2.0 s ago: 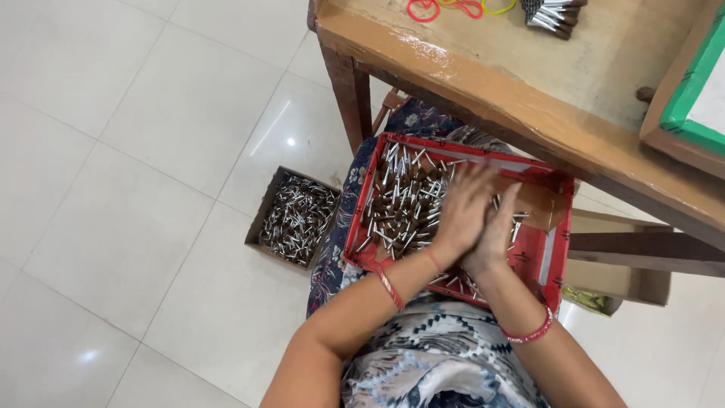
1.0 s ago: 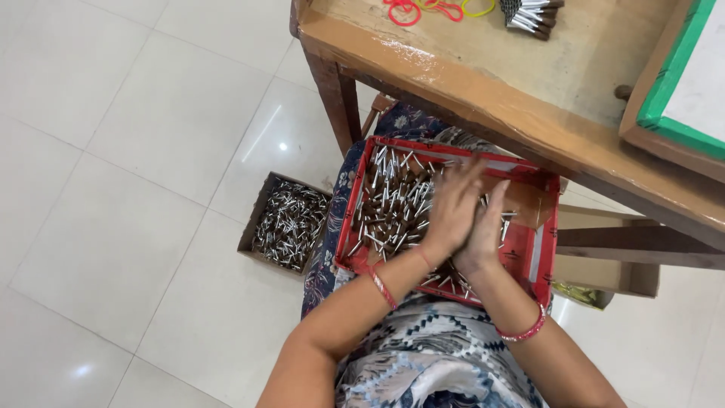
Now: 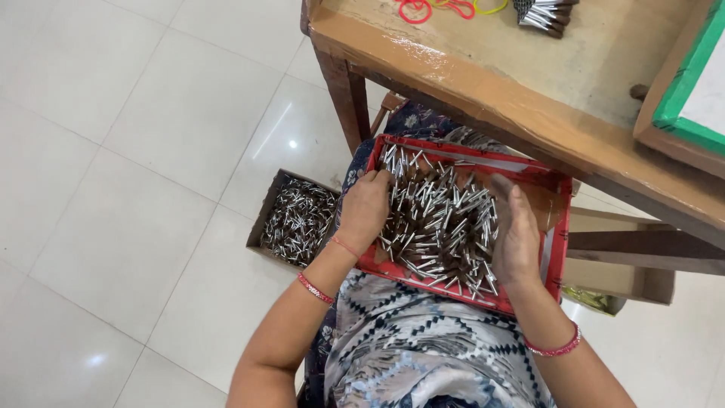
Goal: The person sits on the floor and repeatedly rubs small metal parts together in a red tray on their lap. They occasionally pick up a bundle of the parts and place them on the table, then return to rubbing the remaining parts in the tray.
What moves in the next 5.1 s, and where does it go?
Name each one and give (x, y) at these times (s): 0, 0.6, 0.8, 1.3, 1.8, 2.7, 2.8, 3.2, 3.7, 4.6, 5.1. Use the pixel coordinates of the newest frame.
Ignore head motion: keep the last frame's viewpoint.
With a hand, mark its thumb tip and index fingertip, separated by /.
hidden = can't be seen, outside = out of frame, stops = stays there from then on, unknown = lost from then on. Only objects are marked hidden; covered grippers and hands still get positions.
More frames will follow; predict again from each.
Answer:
large bundle of metal-ferrule brush heads: (544, 14) (544, 14) (544, 14) (544, 14) (544, 14) hidden hidden hidden hidden outside (549, 18)
left hand: (381, 190)/(388, 183) (412, 214)/(413, 206) (424, 229)/(421, 221) (436, 235)/(442, 217) (431, 278)/(420, 274) (458, 219)/(456, 193) (472, 229)/(464, 191) (453, 229)/(458, 219) (441, 240)/(448, 233) (405, 216)/(415, 210) (406, 222)/(418, 215)
right hand: (522, 191)/(498, 177) (448, 219)/(450, 204) (438, 226)/(435, 211) (455, 228)/(454, 221) (449, 274)/(447, 271) (500, 264)/(493, 252) (507, 261)/(498, 245) (517, 259)/(506, 248) (479, 257)/(475, 248) (475, 4)/outside (520, 61)/outside

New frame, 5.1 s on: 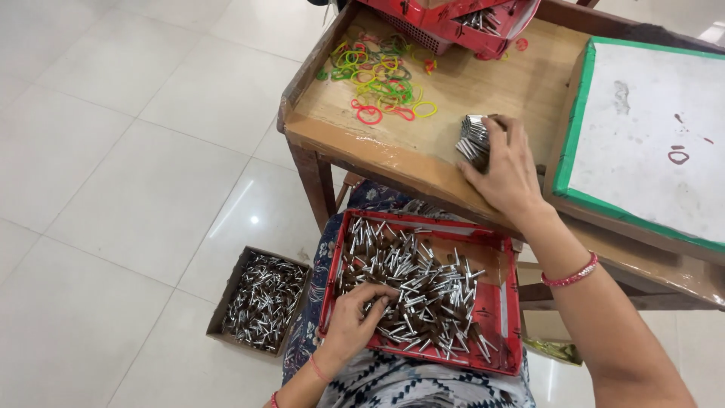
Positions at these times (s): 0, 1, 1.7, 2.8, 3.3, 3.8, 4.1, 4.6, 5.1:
large bundle of metal-ferrule brush heads: (478, 138) (507, 138) (436, 273) hidden hidden hidden hidden hidden hidden
left hand: (384, 299)/(393, 291) (392, 293)/(400, 286) (449, 299)/(457, 246) (414, 235)/(416, 214) (410, 237)/(413, 215) (418, 232)/(420, 213) (423, 245)/(429, 225) (428, 247)/(428, 225) (432, 252)/(435, 228)
right hand: (463, 161)/(490, 119) (484, 148)/(496, 127) (426, 257)/(421, 249) (420, 246)/(403, 229) (421, 242)/(404, 227) (425, 243)/(407, 233) (426, 244)/(407, 233) (431, 240)/(412, 228) (438, 243)/(416, 230)

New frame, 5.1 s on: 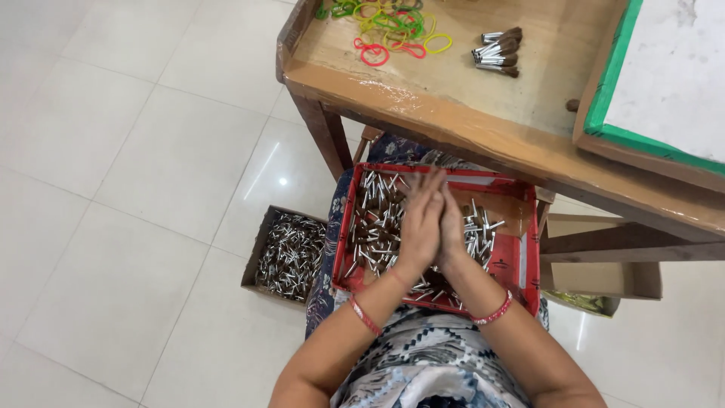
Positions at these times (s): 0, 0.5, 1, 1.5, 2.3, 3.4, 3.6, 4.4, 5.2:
left hand: (439, 197)/(444, 171) (435, 189)/(435, 165) (432, 192)/(433, 168) (433, 191)/(432, 167) (429, 184)/(428, 163) (435, 187)/(440, 164) (431, 184)/(431, 159) (439, 189)/(446, 168) (454, 203)/(461, 180)
right hand: (449, 188)/(427, 176) (443, 184)/(422, 173) (435, 192)/(416, 179) (441, 187)/(427, 176) (436, 190)/(422, 177) (440, 191)/(422, 179) (440, 190)/(422, 180) (448, 186)/(429, 180) (472, 188)/(441, 177)

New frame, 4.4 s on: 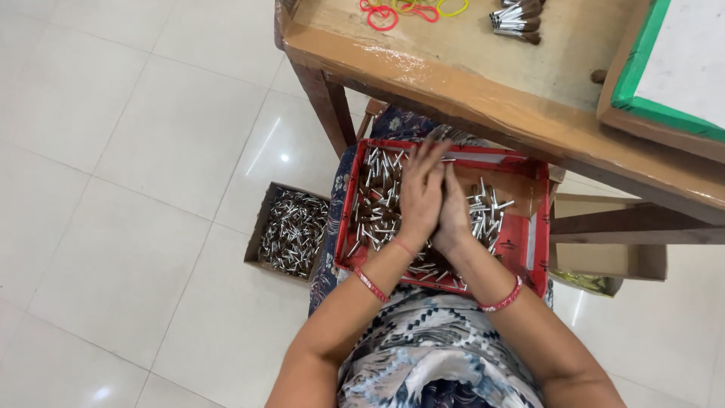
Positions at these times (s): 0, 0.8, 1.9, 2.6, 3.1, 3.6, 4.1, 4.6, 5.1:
left hand: (446, 169)/(454, 148) (462, 184)/(470, 160) (468, 177)/(478, 156) (474, 180)/(482, 157) (471, 179)/(480, 159) (460, 176)/(471, 160) (455, 172)/(463, 152) (451, 175)/(460, 156) (443, 181)/(449, 157)
right hand: (456, 166)/(435, 160) (481, 169)/(448, 156) (500, 172)/(454, 156) (506, 164)/(464, 148) (498, 162)/(454, 148) (490, 160)/(454, 149) (485, 156)/(454, 149) (477, 158)/(440, 151) (467, 162)/(424, 156)

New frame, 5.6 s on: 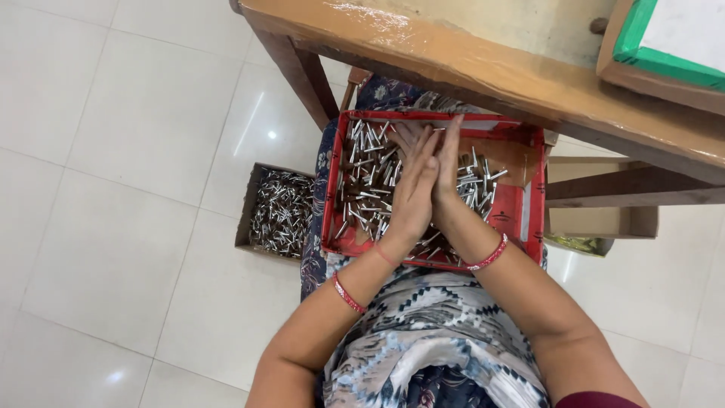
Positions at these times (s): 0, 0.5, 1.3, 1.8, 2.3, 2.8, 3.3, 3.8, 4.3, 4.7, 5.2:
left hand: (421, 152)/(427, 127) (421, 150)/(426, 124) (421, 152)/(426, 125) (422, 157)/(427, 131) (431, 200)/(436, 177) (424, 236)/(428, 224) (439, 221)/(440, 206) (440, 231)/(442, 217) (418, 200)/(416, 210) (423, 202)/(418, 202) (403, 208)/(399, 207)
right hand: (449, 130)/(411, 121) (451, 127)/(407, 120) (451, 126)/(420, 123) (449, 131)/(411, 126) (491, 135)/(455, 131) (474, 208)/(467, 193) (440, 237)/(446, 211) (453, 229)/(451, 215) (446, 228)/(444, 216) (435, 217)/(438, 196) outside

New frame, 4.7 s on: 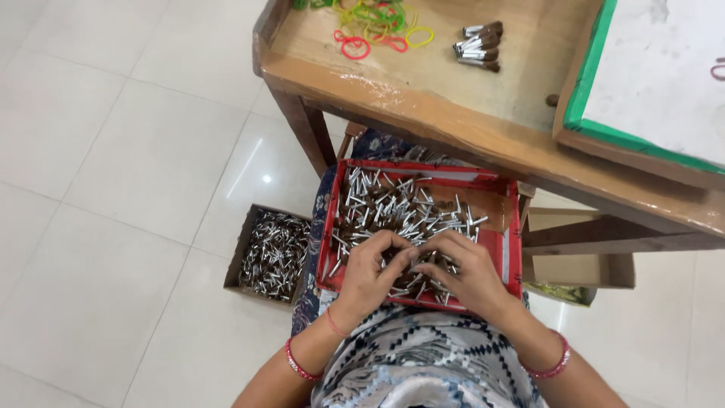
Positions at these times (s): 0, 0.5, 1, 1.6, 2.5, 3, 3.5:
small bundle of metal-ferrule brush heads: (479, 46) (461, 52) (471, 42) (440, 228) (420, 219) hidden hidden
left hand: (412, 249)/(408, 248) (394, 254)/(391, 253) (395, 253)/(392, 252) (439, 244)/(462, 184) (380, 177)/(401, 166) (417, 198)/(423, 175) (410, 204)/(419, 177)
right hand: (423, 263)/(426, 244) (464, 77)/(464, 26) (480, 48)/(486, 31) (435, 198)/(422, 183) (432, 194)/(412, 194) (449, 190)/(408, 174) (443, 188)/(395, 174)

